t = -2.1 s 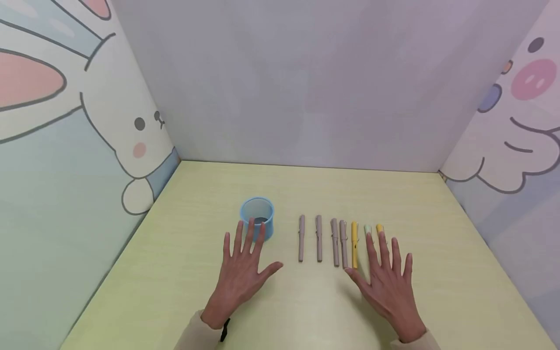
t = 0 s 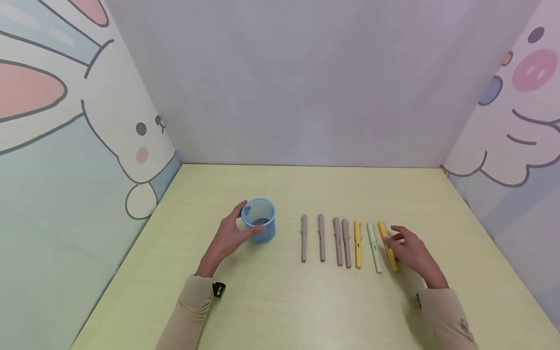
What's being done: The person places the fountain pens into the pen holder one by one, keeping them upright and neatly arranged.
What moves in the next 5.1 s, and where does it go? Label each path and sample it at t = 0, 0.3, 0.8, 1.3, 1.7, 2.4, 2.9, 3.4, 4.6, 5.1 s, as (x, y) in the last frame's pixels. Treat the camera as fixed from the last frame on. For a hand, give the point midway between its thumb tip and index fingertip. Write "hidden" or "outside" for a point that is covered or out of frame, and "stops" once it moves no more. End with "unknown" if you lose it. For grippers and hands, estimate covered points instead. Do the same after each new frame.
yellow fountain pen: (388, 246) (388, 246) (388, 246) (388, 246) (389, 245) (391, 244) (389, 236) (380, 229) (348, 214) (332, 209)
right hand: (391, 235) (392, 232) (389, 231) (389, 232) (391, 231) (395, 229) (393, 218) (386, 212) (355, 201) (339, 197)

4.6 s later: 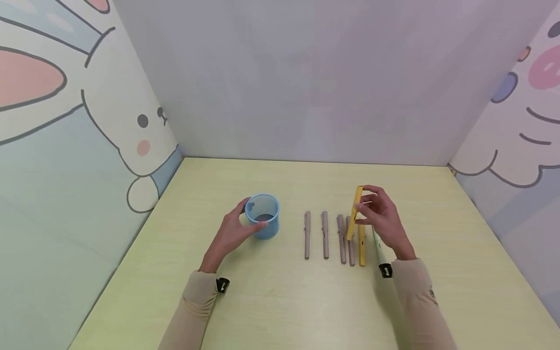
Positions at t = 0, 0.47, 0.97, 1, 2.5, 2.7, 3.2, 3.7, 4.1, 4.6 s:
yellow fountain pen: (354, 213) (339, 208) (323, 206) (322, 206) (292, 196) (289, 195) (284, 192) (280, 196) (277, 199) (275, 203)
right hand: (362, 199) (345, 195) (329, 193) (328, 192) (300, 182) (297, 180) (293, 179) (286, 183) (282, 186) (281, 187)

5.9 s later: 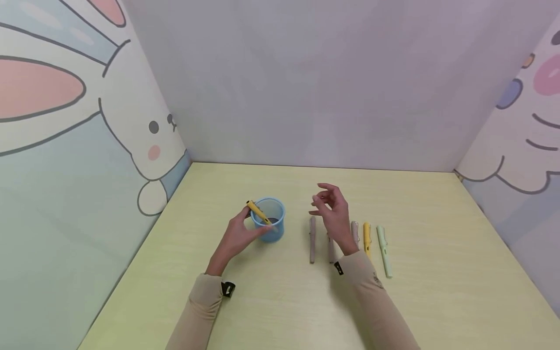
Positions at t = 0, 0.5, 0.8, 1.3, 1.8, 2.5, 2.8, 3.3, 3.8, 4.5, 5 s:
right hand: (317, 192) (330, 192) (340, 193) (356, 195) (369, 198) (384, 205) (390, 208) (396, 210) (399, 213) (393, 221) (390, 227)

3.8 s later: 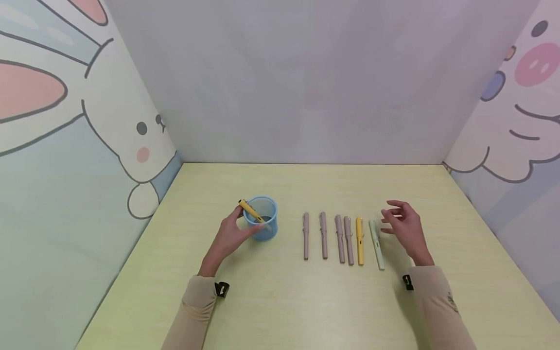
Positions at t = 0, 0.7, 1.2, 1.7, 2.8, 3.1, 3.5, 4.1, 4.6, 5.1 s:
mint green fountain pen: (377, 244) (377, 244) (377, 244) (377, 244) (376, 244) (375, 243) (376, 244) (377, 244) (376, 241) (369, 231)
right hand: (389, 207) (384, 215) (381, 221) (380, 222) (376, 229) (376, 228) (378, 229) (379, 229) (376, 224) (372, 212)

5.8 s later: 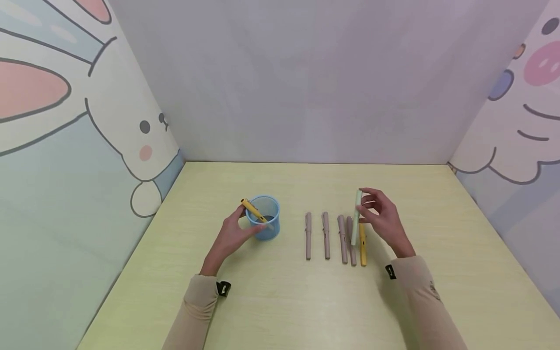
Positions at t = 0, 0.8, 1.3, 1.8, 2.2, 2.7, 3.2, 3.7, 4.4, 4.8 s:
mint green fountain pen: (356, 218) (341, 210) (328, 207) (315, 204) (307, 202) (299, 202) (293, 199) (290, 197) (283, 196) (281, 195)
right hand: (361, 200) (347, 194) (334, 190) (320, 188) (312, 186) (304, 185) (299, 183) (296, 181) (293, 179) (290, 179)

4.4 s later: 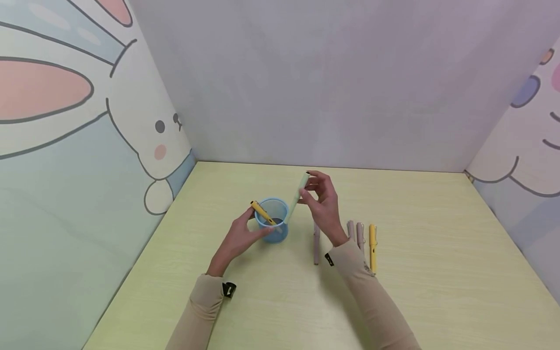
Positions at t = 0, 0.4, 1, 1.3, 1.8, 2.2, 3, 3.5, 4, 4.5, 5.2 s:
mint green fountain pen: (296, 198) (294, 198) (289, 203) (276, 211) stops
right hand: (305, 182) (303, 182) (295, 187) (294, 189) (301, 190) (311, 190) (335, 191) (348, 193) (361, 195) (368, 198) (378, 202)

